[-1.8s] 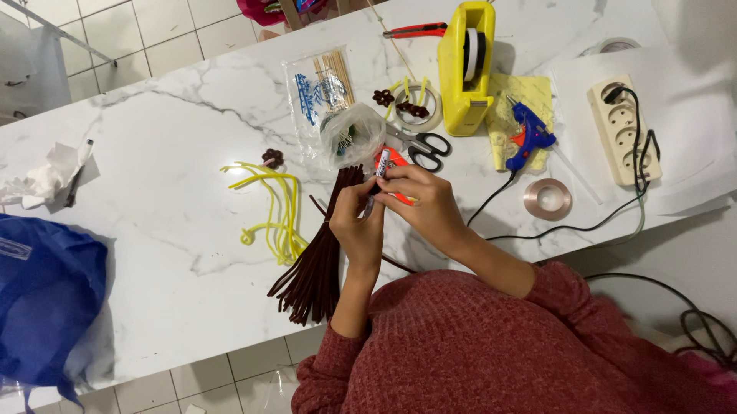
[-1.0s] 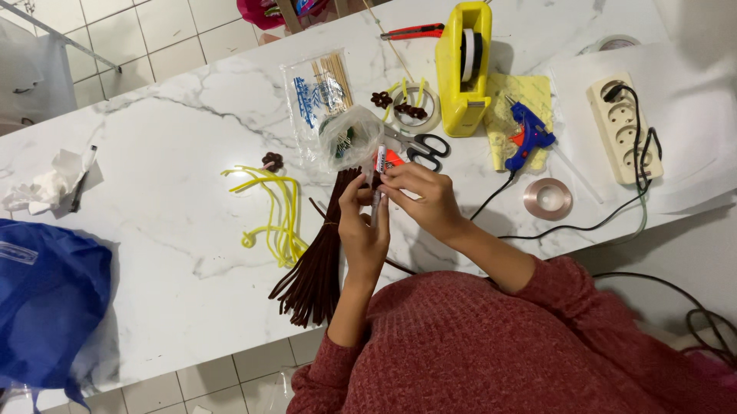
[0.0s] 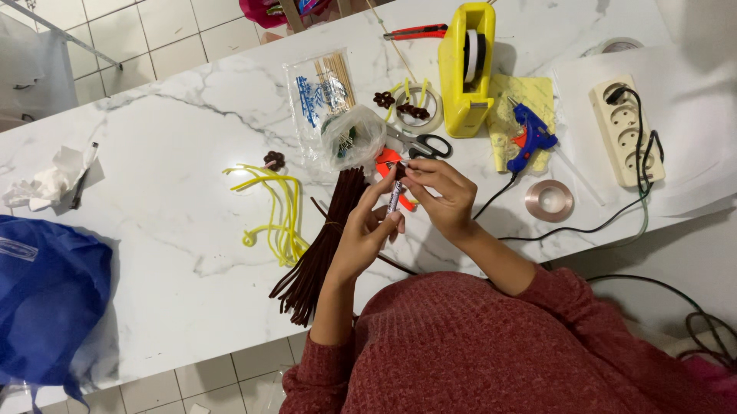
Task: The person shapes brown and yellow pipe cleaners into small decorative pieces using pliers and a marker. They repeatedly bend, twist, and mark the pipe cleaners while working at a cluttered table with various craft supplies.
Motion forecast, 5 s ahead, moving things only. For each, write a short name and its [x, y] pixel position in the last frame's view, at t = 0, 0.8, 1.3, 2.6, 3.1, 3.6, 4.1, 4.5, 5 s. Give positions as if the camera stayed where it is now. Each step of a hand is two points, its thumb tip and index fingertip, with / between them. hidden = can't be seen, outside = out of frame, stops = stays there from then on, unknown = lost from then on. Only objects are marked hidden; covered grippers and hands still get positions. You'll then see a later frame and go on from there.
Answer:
white marker: [395, 195] [386, 222] [383, 225] [398, 246] stops
coiled brown pipe cleaner: [400, 171] [392, 179] [389, 182] [380, 184] [381, 197] [380, 203] [383, 212] [387, 212] [393, 210]
left hand: [396, 213]/[390, 169] [387, 218]/[388, 173] [386, 222]/[386, 175] [386, 193]/[379, 176] [383, 197]/[380, 192] [384, 203]/[376, 197] [395, 214]/[388, 206] stops
right hand: [403, 176]/[405, 175] [394, 185]/[397, 184] [393, 186]/[396, 186] [383, 185]/[383, 182] [384, 200]/[383, 192] [383, 208]/[382, 196] [392, 206]/[388, 203] [393, 203]/[393, 204] [394, 199]/[398, 205]

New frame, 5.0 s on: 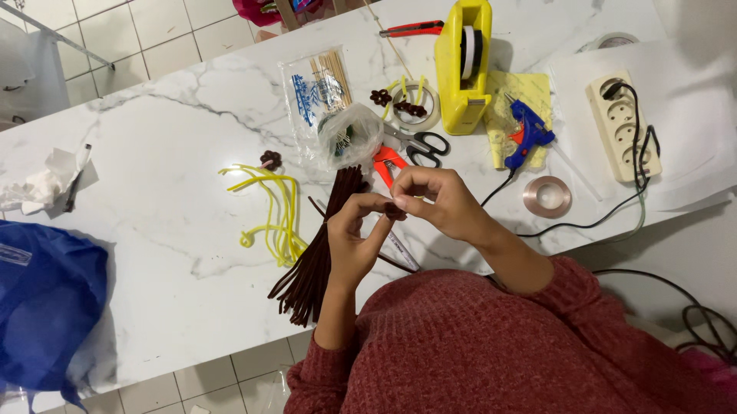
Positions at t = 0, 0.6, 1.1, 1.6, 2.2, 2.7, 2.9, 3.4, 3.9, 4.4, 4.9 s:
coiled brown pipe cleaner: [393, 209] [390, 204] [380, 201] [384, 207] [386, 213] [392, 211] [391, 212] [388, 210] [390, 203] [373, 195] [374, 193]
short yellow pipe cleaner: [413, 198] [413, 198] [413, 198] hidden hidden hidden hidden hidden hidden [409, 190] [397, 198]
left hand: [397, 211]/[391, 202] [386, 204]/[386, 200] [375, 201]/[371, 200] [382, 213]/[374, 208] [385, 217]/[380, 209] [388, 209]/[388, 208] [396, 215]/[388, 211] [385, 210]/[388, 216] [384, 199]/[387, 213] [365, 194]/[367, 201] [367, 195]/[367, 194]
right hand: [393, 199]/[397, 205] [391, 195]/[391, 197] [379, 216]/[383, 200] [387, 210]/[382, 198] [390, 215]/[387, 209] [397, 208]/[392, 204] [398, 207]/[395, 203] [399, 207]/[396, 201] [395, 204]/[392, 193] [413, 188]/[411, 181] [399, 194]/[398, 186]

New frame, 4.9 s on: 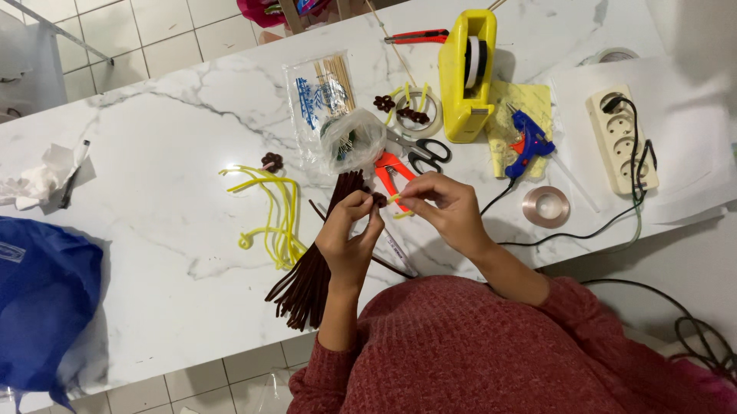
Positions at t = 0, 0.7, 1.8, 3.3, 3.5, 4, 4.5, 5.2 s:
coiled brown pipe cleaner: [379, 200] [384, 203] [374, 201] [386, 224] [383, 220] [385, 219] [384, 221] [393, 232]
short yellow pipe cleaner: [401, 205] [392, 213] [380, 209] [421, 242] [415, 244] [412, 224] hidden hidden
left hand: [371, 201]/[373, 201] [377, 204]/[379, 207] [367, 201]/[366, 205] [387, 231]/[376, 224] [381, 228]/[372, 221] [383, 228]/[374, 220] [382, 226]/[374, 221] [395, 233]/[393, 238]
right hand: [402, 201]/[402, 193] [398, 213]/[399, 215] [383, 205]/[383, 210] [389, 235]/[397, 226] [388, 245]/[391, 223] [407, 230]/[388, 227] [392, 224]/[390, 224] [400, 229]/[407, 227]

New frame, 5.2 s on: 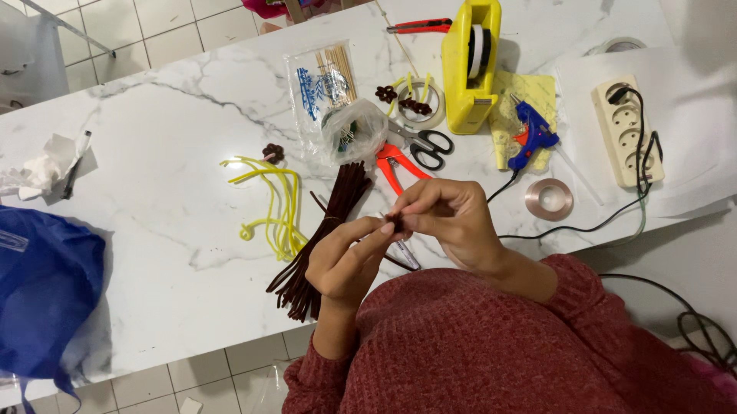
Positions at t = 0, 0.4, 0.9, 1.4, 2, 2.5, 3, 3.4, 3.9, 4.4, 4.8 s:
coiled brown pipe cleaner: [394, 222] [384, 213] [372, 215] [375, 220] [392, 227] [381, 213] [376, 217] [369, 219] [387, 224] [383, 225] hidden
short yellow pipe cleaner: hidden hidden [388, 233] [386, 232] [383, 219] [367, 210] [365, 213] [379, 223] [389, 234] [400, 237] [413, 236]
left hand: [396, 223]/[394, 227] [386, 212]/[382, 216] [359, 212]/[369, 221] [362, 216]/[369, 223] [395, 226]/[389, 229] [379, 212]/[375, 218] [376, 215]/[376, 223] [365, 216]/[369, 226] [385, 224]/[381, 226] [390, 236]/[386, 235] [391, 241]/[387, 235]
right hand: [401, 219]/[408, 217] [396, 223]/[395, 211] [388, 232]/[390, 230] [390, 233]/[384, 212] [399, 230]/[402, 222] [390, 221]/[387, 202] [385, 221]/[380, 221] [388, 225]/[386, 218] [386, 235]/[391, 235] [389, 242]/[386, 235] [389, 243]/[386, 242]

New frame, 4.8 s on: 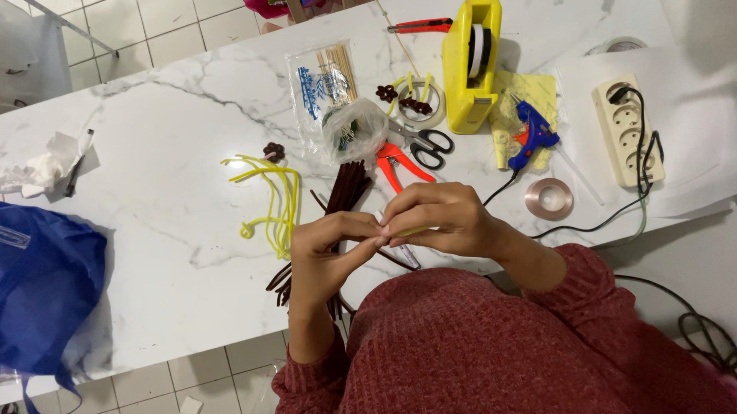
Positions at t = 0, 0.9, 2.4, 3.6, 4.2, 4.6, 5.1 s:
coiled brown pipe cleaner: hidden hidden [402, 216] [387, 217] [393, 236] [391, 246] [396, 241]
short yellow pipe cleaner: [410, 231] [416, 198] [404, 185] [385, 205] [393, 224] [382, 237] hidden
left hand: [389, 236]/[385, 231] [393, 219]/[388, 210] [402, 215]/[400, 209] [385, 212]/[381, 209] [390, 228]/[388, 229] [393, 240]/[388, 239] [395, 238]/[392, 234]
right hand: [386, 238]/[384, 236] [390, 206]/[386, 206] [392, 201]/[392, 200] [398, 214]/[388, 210] [402, 226]/[404, 228] [397, 231]/[389, 236] [403, 226]/[393, 231]

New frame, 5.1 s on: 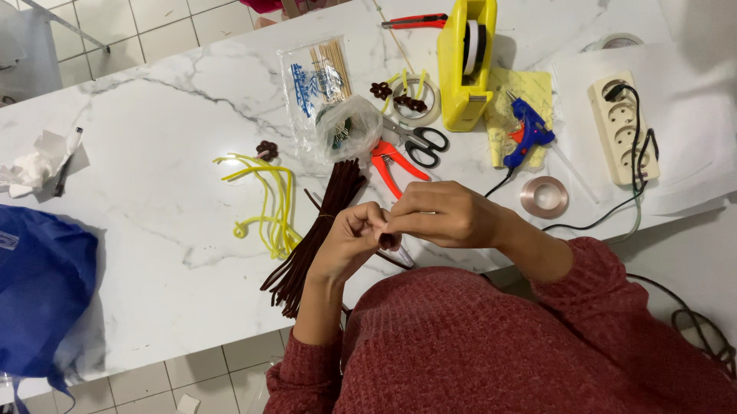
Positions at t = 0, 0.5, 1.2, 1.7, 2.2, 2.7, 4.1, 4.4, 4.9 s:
coiled brown pipe cleaner: [389, 240] [389, 218] [380, 204] [380, 200] [375, 198] [370, 197] [382, 202] [380, 203] [373, 200]
left hand: [389, 237]/[385, 232] [387, 218]/[387, 212] [394, 207]/[374, 199] [379, 199]/[382, 192] [373, 201]/[378, 195] [366, 196]/[377, 195] [373, 199]/[382, 194] [373, 201]/[376, 194] [361, 202]/[363, 197]
right hand: [395, 225]/[385, 230] [399, 205]/[389, 208] [386, 192]/[385, 194] [389, 191]/[386, 196] [387, 200]/[381, 200] [383, 199]/[381, 201] [389, 203]/[393, 200] [385, 202]/[385, 202] [378, 205]/[380, 207]

